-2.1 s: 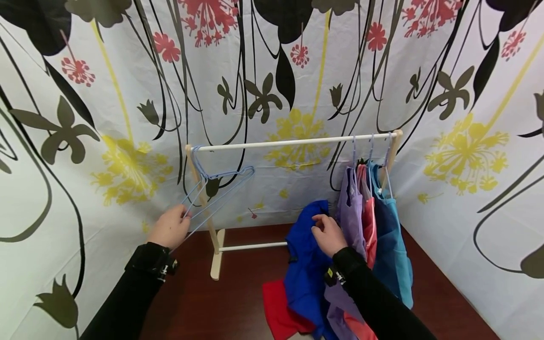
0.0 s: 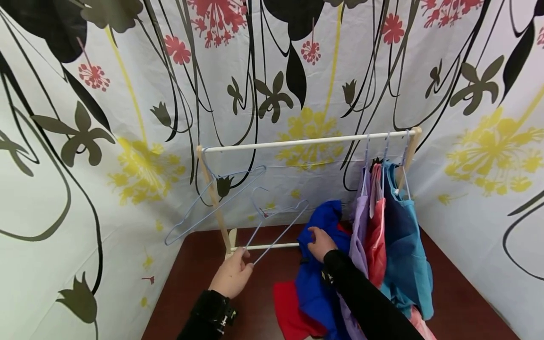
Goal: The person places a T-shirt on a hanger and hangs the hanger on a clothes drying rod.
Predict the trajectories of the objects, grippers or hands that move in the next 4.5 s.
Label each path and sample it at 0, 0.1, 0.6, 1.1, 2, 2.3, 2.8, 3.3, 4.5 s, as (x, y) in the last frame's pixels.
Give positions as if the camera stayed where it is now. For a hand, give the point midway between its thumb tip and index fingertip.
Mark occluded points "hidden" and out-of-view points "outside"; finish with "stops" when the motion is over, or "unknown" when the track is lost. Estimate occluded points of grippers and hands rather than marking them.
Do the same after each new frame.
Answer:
light blue wire hanger: (270, 227) (272, 227) (275, 232) (275, 234) (272, 232) (273, 234) (278, 237) (284, 236) (294, 233)
left hand: (253, 261) (256, 263) (260, 266) (260, 269) (256, 268) (254, 271) (258, 273) (268, 274) (287, 265)
right hand: (313, 238) (312, 238) (306, 241) (306, 238) (315, 224) (323, 216) (322, 211) (317, 217) (301, 221)

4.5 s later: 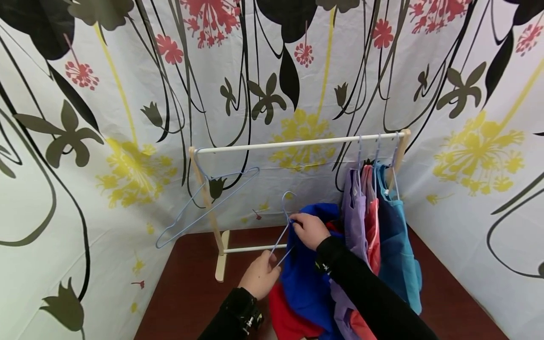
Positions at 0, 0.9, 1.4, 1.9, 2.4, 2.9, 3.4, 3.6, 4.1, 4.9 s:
light blue wire hanger: (287, 234) (294, 235) (299, 230) (305, 226) (310, 223) (304, 228) (301, 230) (304, 226) (305, 221) (299, 213)
left hand: (281, 266) (286, 261) (291, 282) (280, 290) (272, 284) (284, 258) (294, 244) (286, 246) (277, 263) (274, 258)
right hand: (295, 222) (298, 220) (304, 214) (311, 211) (315, 211) (306, 217) (302, 221) (306, 218) (313, 216) (324, 208)

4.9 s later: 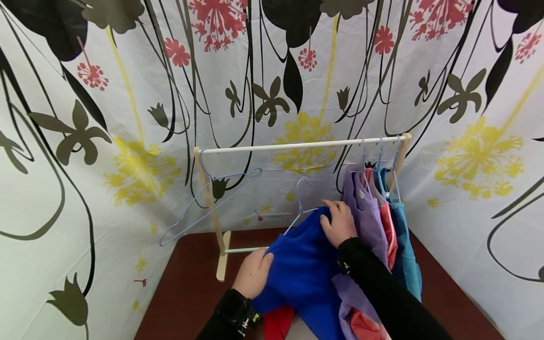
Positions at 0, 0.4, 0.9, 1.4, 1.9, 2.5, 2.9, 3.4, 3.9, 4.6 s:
light blue wire hanger: (301, 213) (308, 208) (327, 184) (341, 176) (344, 178) (341, 173) stops
light blue wire hanger: (212, 193) (212, 193) (212, 193) (212, 193) (212, 193) (212, 193) (212, 193) (217, 190) (211, 187) (252, 231)
royal blue T-shirt: (304, 266) (311, 267) (323, 265) (333, 265) (331, 263) (328, 221) stops
red T-shirt: (277, 323) (277, 323) (277, 323) (277, 323) (277, 323) (277, 323) (277, 323) (277, 323) (277, 323) (283, 275)
left hand: (276, 257) (293, 252) (319, 234) (344, 219) (329, 228) (235, 222) (190, 214) (200, 228) (203, 227) (237, 275)
right hand: (325, 209) (314, 199) (330, 172) (346, 165) (351, 177) (330, 192) (293, 225) (282, 253) (298, 249) (307, 235)

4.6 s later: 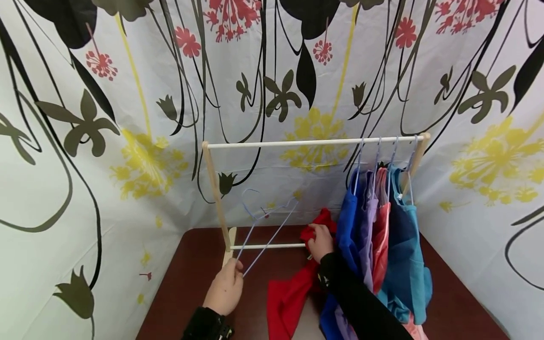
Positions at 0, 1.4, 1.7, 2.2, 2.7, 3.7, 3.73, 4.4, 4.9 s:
light blue wire hanger: (260, 230) (274, 240) (275, 243) (283, 242) (287, 237) (300, 228) (300, 228) (305, 222) (304, 223)
left hand: (244, 273) (256, 284) (256, 289) (266, 285) (273, 278) (279, 264) (281, 266) (273, 284) (263, 276)
right hand: (315, 234) (328, 212) (324, 211) (313, 220) (298, 226) (304, 215) (305, 215) (311, 208) (310, 209)

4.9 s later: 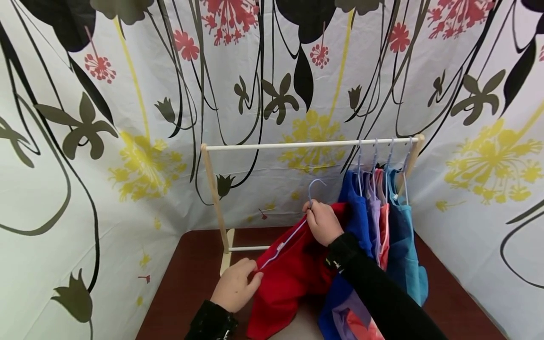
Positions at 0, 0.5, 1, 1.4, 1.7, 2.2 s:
light blue wire hanger: (303, 224) (295, 227) (301, 220) (300, 210) (297, 202) (309, 177)
red T-shirt: (293, 274) (295, 266) (294, 263) (293, 259) (293, 254) (309, 235)
left hand: (262, 277) (286, 252) (275, 253) (264, 249) (261, 246) (297, 222)
right hand: (309, 210) (297, 217) (304, 211) (311, 207) (328, 199) (327, 193)

